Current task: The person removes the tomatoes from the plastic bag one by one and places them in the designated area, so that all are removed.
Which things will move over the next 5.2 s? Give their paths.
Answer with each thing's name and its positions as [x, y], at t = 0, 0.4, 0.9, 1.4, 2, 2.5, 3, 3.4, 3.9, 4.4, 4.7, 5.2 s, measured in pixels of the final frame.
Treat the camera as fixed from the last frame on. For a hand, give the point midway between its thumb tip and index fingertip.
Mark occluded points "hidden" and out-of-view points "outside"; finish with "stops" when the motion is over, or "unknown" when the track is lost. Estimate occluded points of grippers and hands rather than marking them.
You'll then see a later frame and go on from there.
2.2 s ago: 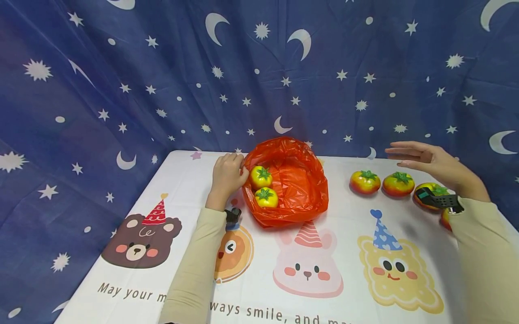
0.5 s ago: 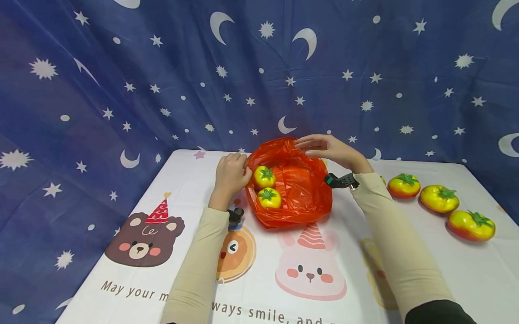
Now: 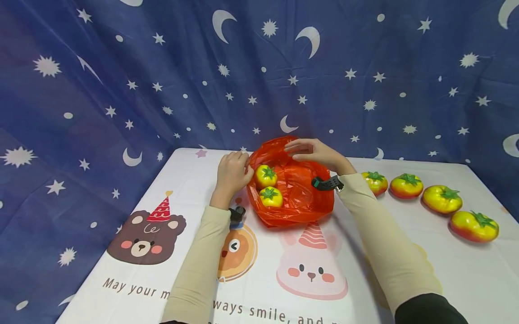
yellow-red tomato: [266, 176] [266, 176] [266, 176] [266, 176] [265, 176] [265, 176] [268, 175] [273, 175] [269, 175] [273, 174] [278, 174] [278, 174]
right hand: [289, 153] [280, 158] [271, 166] [267, 169] [267, 171] [264, 174] [269, 172] [274, 172] [271, 174] [275, 173] [281, 172] [280, 172]

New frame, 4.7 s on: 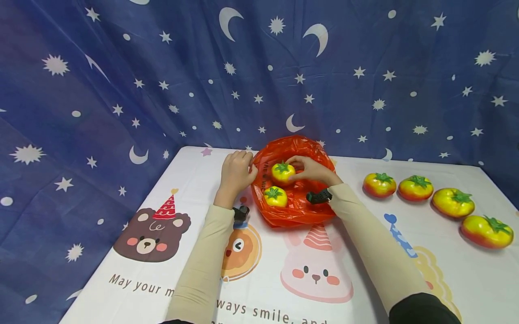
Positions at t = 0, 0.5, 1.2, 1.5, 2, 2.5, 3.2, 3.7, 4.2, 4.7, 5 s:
yellow-red tomato: [283, 174] [283, 174] [284, 174] [285, 174] [286, 173] [290, 171] [296, 165] [304, 162] [319, 159] [332, 160] [341, 162]
right hand: [286, 172] [286, 172] [286, 172] [288, 172] [289, 171] [293, 169] [299, 164] [309, 161] [323, 159] [336, 160] [346, 161]

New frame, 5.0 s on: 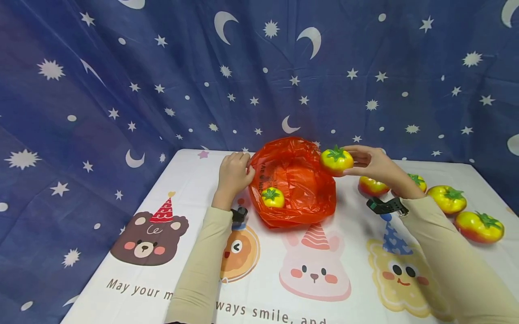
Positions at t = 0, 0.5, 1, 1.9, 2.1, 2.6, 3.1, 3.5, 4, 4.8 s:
yellow-red tomato: [337, 162] [355, 170] [367, 185] [374, 204] [376, 207] [375, 208] [376, 208] stops
right hand: [341, 161] [360, 169] [371, 184] [378, 202] [379, 205] [379, 207] [380, 206] [382, 206] [386, 206] [397, 187]

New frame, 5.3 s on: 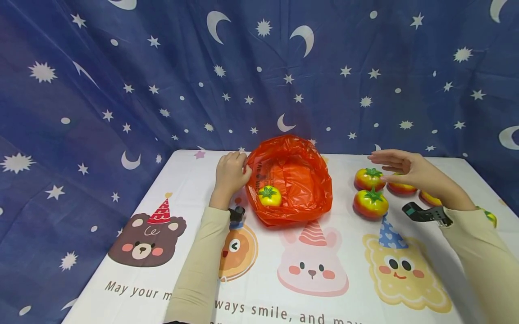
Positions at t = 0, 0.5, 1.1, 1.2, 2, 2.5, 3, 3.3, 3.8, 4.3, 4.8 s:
right hand: [374, 168] [347, 161] [317, 156] [313, 156] [284, 169] [275, 176] [270, 183] [268, 187] [267, 192] [268, 192] [271, 189]

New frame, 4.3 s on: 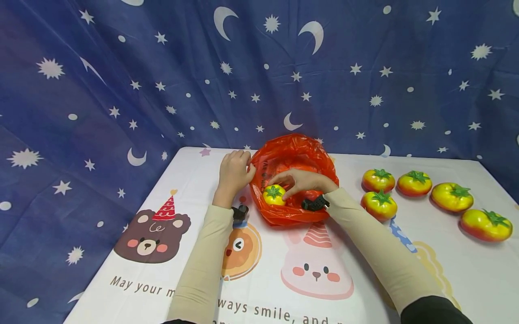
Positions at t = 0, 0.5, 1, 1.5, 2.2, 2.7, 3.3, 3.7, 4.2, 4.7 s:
yellow-red tomato: [274, 194] [276, 192] [277, 191] stops
right hand: [274, 192] [276, 188] [279, 186] [282, 181] [284, 181] [283, 182] stops

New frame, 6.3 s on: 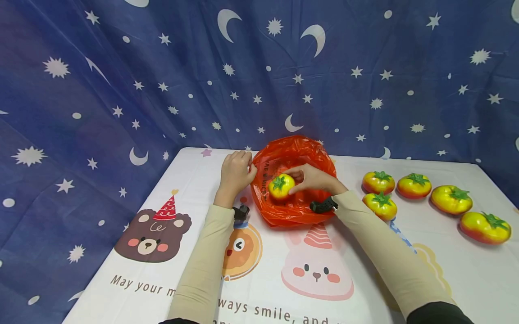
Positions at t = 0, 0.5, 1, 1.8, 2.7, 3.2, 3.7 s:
yellow-red tomato: [281, 186] [286, 181] [293, 176] [312, 173] [345, 170] [370, 174] [398, 180]
right hand: [283, 184] [289, 179] [296, 175] [316, 170] [349, 168] [376, 171] [406, 178]

